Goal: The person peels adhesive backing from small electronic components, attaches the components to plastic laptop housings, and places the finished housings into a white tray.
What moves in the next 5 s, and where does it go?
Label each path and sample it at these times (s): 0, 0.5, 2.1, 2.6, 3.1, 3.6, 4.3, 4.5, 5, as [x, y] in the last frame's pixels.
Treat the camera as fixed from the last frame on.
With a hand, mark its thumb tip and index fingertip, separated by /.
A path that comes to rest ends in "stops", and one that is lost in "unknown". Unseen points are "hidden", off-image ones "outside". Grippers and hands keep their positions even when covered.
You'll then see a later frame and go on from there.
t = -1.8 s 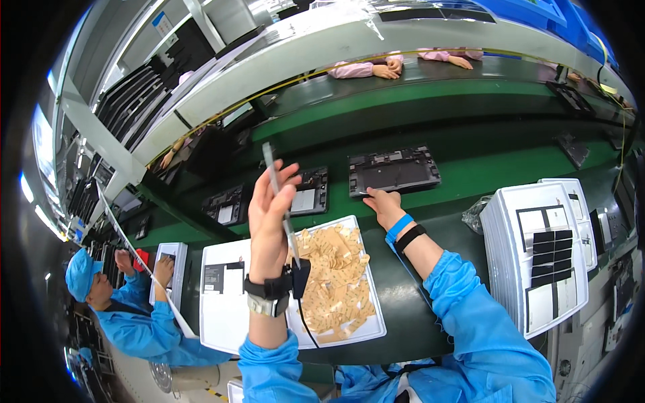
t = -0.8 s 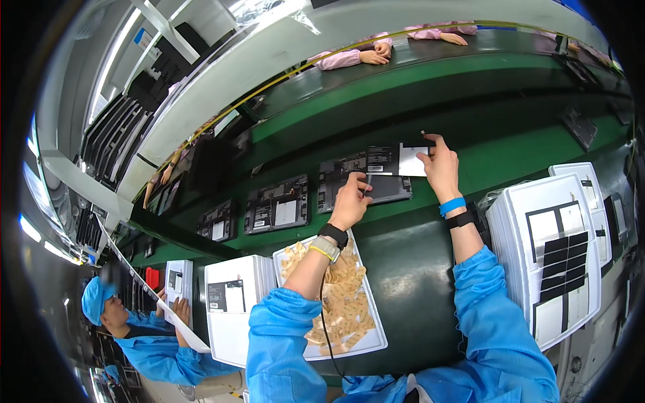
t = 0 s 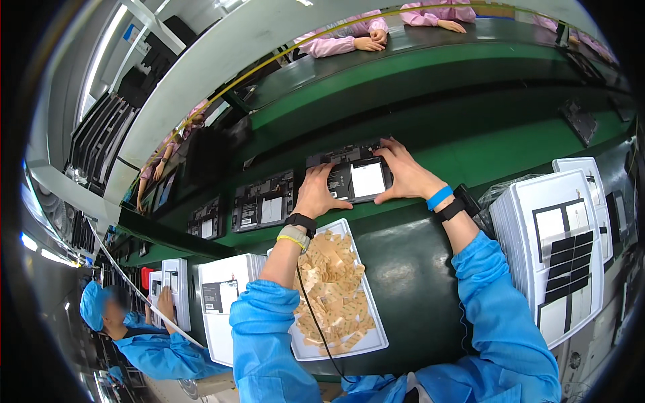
flat black and silver battery: [355, 180] [335, 190] [312, 204] [253, 229] stops
black plastic device housing: [349, 174] [332, 183] [313, 193] [260, 215] stops
flat black and silver battery: [220, 296] [220, 296] [220, 296] [216, 278] [280, 253] [286, 240] [271, 243] [263, 239] [247, 250]
left hand: [349, 204]/[331, 160] [355, 207]/[336, 165] [240, 279]/[229, 246] [226, 278]/[204, 268] [293, 233]/[264, 209] [294, 219]/[273, 214] [279, 222]/[272, 208] [282, 220]/[273, 207] [247, 231]/[258, 213]
right hand: [379, 186]/[380, 151] [364, 201]/[362, 163] [350, 201]/[343, 181] [317, 226]/[311, 214] [322, 215]/[315, 199] [318, 226]/[312, 214] [313, 241]/[307, 234] [307, 252]/[301, 244] [311, 263]/[300, 257]

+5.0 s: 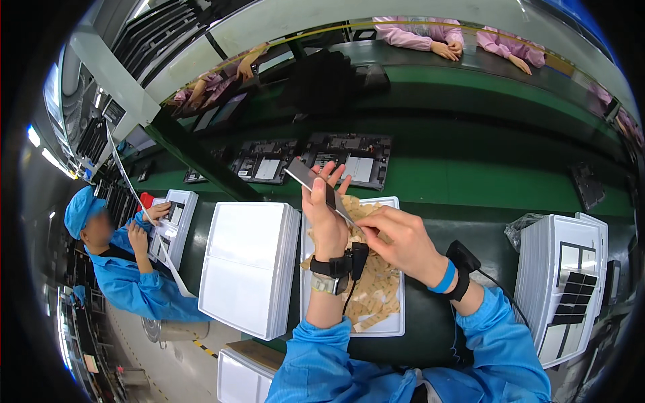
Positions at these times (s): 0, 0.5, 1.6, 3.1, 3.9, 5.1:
flat black and silver battery: [321, 191] [275, 217] [361, 198] [389, 201] [362, 218] [332, 211]
black plastic device housing: [588, 185] [588, 185] [588, 185] [588, 185] [588, 185] [555, 173]
white plastic tray: [242, 268] [242, 268] [245, 267] [267, 389] hidden hidden
tan adhesive backing strip: [355, 225] [338, 227] hidden hidden hidden hidden
left hand: [309, 176]/[319, 163] [239, 204]/[273, 172] [216, 242]/[204, 230] outside [382, 225]/[351, 171] [376, 233]/[334, 161]
right hand: [370, 228]/[363, 219] [371, 234]/[364, 227] [366, 257]/[363, 186] [393, 257]/[379, 189] [400, 249]/[381, 183] [561, 174]/[563, 181]

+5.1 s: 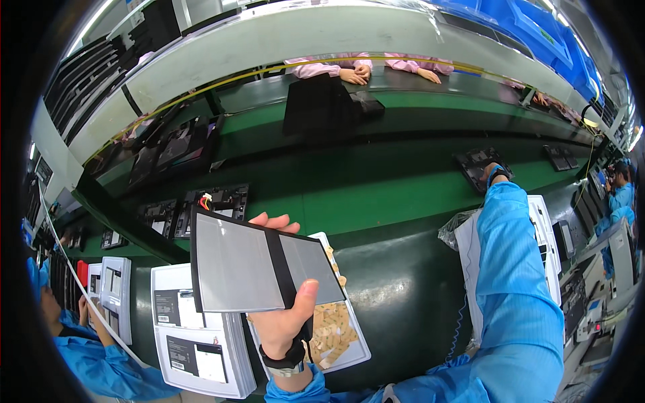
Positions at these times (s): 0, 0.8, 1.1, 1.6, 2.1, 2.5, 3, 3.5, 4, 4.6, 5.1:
flat black and silver battery: [268, 268] [273, 265] [300, 198] [368, 186] [402, 175] [387, 170] [365, 174] [332, 199] [331, 202] [318, 206] [309, 209]
black plastic device housing: [481, 167] [412, 163] [350, 192] [339, 203] [343, 193] [345, 195] [344, 194] [337, 195] [336, 195] [314, 203] [300, 214]
left hand: [315, 277]/[259, 213] [316, 265]/[262, 208] [329, 238]/[292, 177] [353, 205]/[360, 152] [331, 207]/[301, 187] [351, 209]/[338, 189] [334, 202]/[329, 200] [322, 222]/[311, 179] [318, 226]/[309, 184] [326, 224]/[311, 189] [298, 212]/[281, 192]
right hand: [487, 167]/[490, 173] [394, 174]/[398, 170] [344, 199]/[336, 207] [398, 175]/[401, 158] [423, 167]/[427, 155] [411, 164]/[416, 150] [389, 168]/[392, 155] [354, 185]/[356, 172] [354, 221]/[350, 175] [337, 219]/[335, 188] [331, 217]/[330, 188]

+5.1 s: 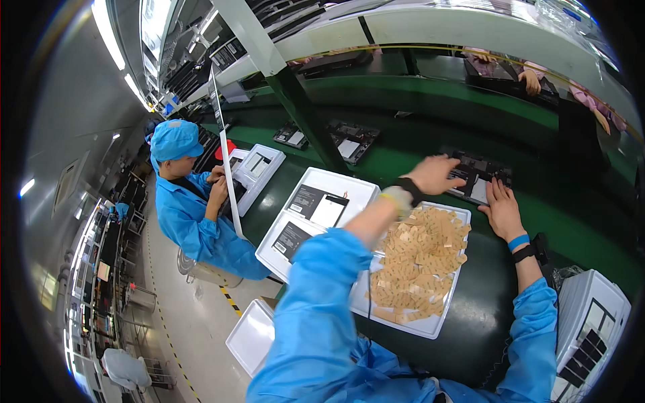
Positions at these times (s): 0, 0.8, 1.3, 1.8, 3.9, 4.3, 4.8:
flat black and silver battery: [470, 186] [438, 175] stops
black plastic device housing: [471, 178] [440, 168] stops
flat black and silver battery: [317, 207] [334, 179] [468, 211] [471, 197] [335, 173] [336, 189] [337, 187]
left hand: [461, 183]/[454, 161] [324, 189]/[318, 170] [451, 204]/[445, 171] [459, 192]/[448, 164] [305, 156]/[353, 145] [319, 171]/[342, 173] [329, 172]/[324, 165]
right hand: [483, 205]/[493, 179] [486, 205]/[486, 200] [497, 199]/[498, 183] [487, 201]/[486, 192] [441, 261]/[437, 258] [436, 296]/[432, 288] outside/[468, 400]

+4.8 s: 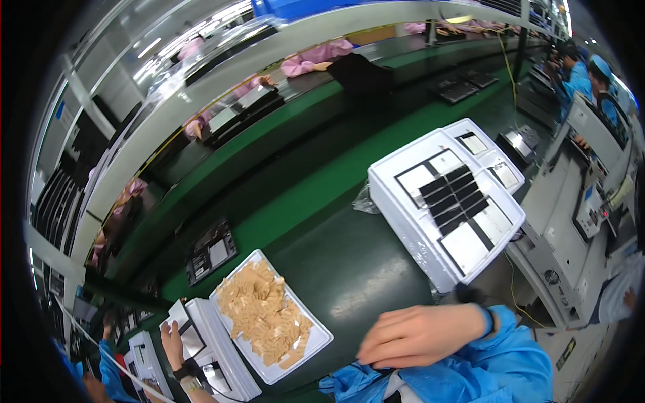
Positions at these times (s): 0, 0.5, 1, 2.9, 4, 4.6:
clear sheet of black tape strips: [453, 199] [448, 203] [452, 210] [443, 225] [450, 200] [481, 216]
black tape strip: hidden hidden [454, 171] [432, 160] [437, 155] [437, 155]
black tape strip: hidden hidden hidden hidden [465, 175] [493, 181]
left hand: [169, 324]/[164, 322] [347, 224]/[346, 199] [451, 182]/[439, 172] [445, 193]/[426, 164] [443, 183]/[433, 164] [468, 189]/[453, 188]
right hand: [381, 363]/[365, 355] [460, 173]/[453, 155] [465, 167]/[456, 142] [441, 154]/[439, 145] [470, 179]/[464, 157] [485, 175]/[480, 156]

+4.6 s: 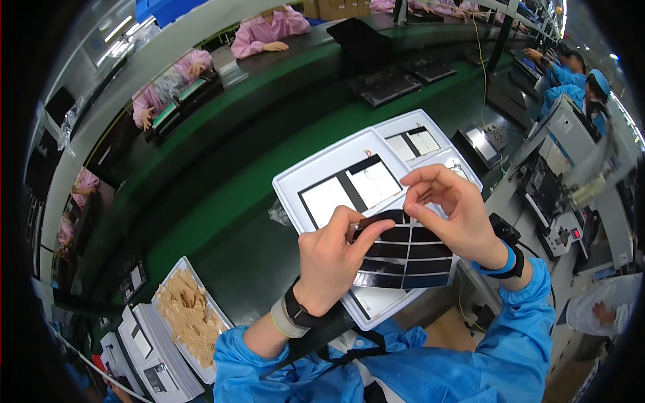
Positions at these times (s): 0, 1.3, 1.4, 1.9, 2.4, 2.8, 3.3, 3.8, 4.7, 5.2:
clear sheet of black tape strips: [405, 250] [391, 325] [391, 325] [393, 326] [395, 328] [339, 317] [360, 318] [377, 308] [379, 308] [373, 323]
white plastic tray with two batteries: [368, 222] [368, 222] [368, 222] [368, 222] [368, 222] [369, 219] [370, 198] [448, 130] [426, 161] [428, 156]
black tape strip: [364, 164] [364, 164] [364, 164] [364, 164] [364, 164] [363, 164] [375, 132] [444, 84] [411, 133] [411, 130]
black tape strip: [419, 216] [407, 235] [407, 237] [407, 236] [408, 235] [410, 232] [428, 224] [486, 142] [447, 172] hidden
left hand: [382, 223]/[359, 221] [376, 293]/[392, 250] [376, 293]/[392, 250] [380, 293]/[394, 243] [380, 294]/[391, 253] [320, 261]/[311, 277] [333, 252]/[320, 276] [378, 253]/[364, 265] [375, 255]/[362, 268] [374, 268]/[359, 278]
right hand: [410, 206]/[406, 180] [423, 220]/[411, 183] [423, 223]/[410, 186] [418, 222]/[408, 185] [430, 224]/[422, 191] [449, 219]/[444, 193] [452, 195]/[449, 185] [497, 121]/[488, 124] [452, 158]/[453, 148] [445, 153]/[452, 142]

